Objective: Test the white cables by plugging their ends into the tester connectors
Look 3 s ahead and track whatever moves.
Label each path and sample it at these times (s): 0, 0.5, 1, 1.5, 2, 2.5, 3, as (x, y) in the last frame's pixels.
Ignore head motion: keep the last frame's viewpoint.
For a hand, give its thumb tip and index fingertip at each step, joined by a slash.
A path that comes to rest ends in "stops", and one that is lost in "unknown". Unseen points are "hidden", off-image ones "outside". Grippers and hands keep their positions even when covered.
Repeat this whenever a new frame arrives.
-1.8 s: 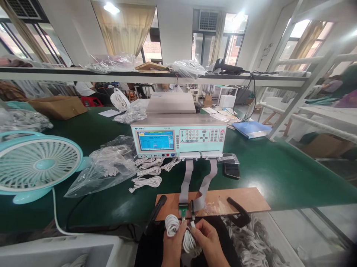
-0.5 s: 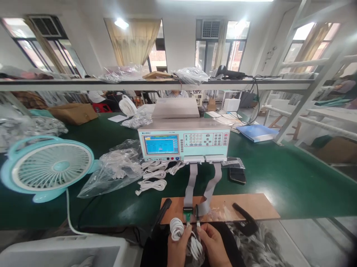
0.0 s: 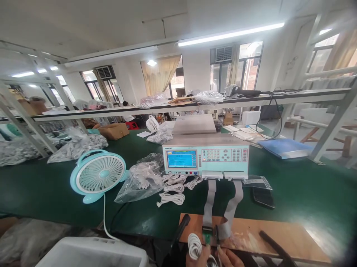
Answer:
coiled white cable: (195, 247) (195, 246) outside outside outside outside outside

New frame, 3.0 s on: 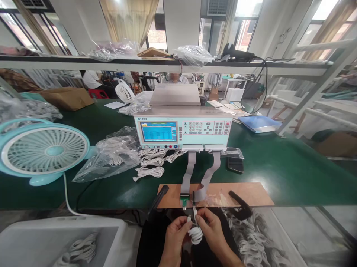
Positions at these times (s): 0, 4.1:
left hand: (192, 220)/(192, 221) (175, 223)/(179, 236)
right hand: (197, 215)/(197, 221) (193, 213)/(190, 216)

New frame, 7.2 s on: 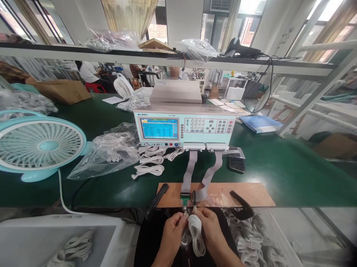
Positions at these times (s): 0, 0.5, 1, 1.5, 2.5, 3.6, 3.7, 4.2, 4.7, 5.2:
coiled white cable: (196, 234) (193, 233) (192, 229) (192, 224) hidden hidden hidden hidden hidden hidden
coiled white cable: hidden hidden hidden hidden (212, 252) (191, 265) (192, 264) (195, 240) (192, 231) (190, 230)
left hand: (188, 214)/(188, 226) (186, 211)/(188, 223) (187, 211)/(187, 223) (188, 208)/(189, 218) unknown
right hand: (194, 209)/(194, 216) (194, 211)/(192, 217) (193, 211)/(191, 216) (194, 212)/(191, 216) (213, 259)/(205, 250) unknown

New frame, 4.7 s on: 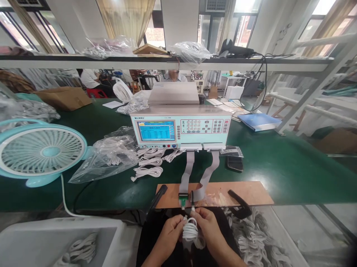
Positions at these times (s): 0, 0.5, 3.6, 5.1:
left hand: (188, 220)/(188, 232) (185, 213)/(187, 222) (160, 247)/(163, 224) unknown

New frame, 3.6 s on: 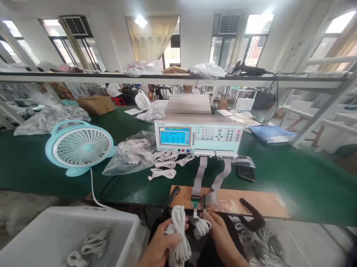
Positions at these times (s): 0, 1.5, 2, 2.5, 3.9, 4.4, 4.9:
coiled white cable: (178, 226) hidden hidden (208, 237) (204, 228) (204, 222) (203, 228)

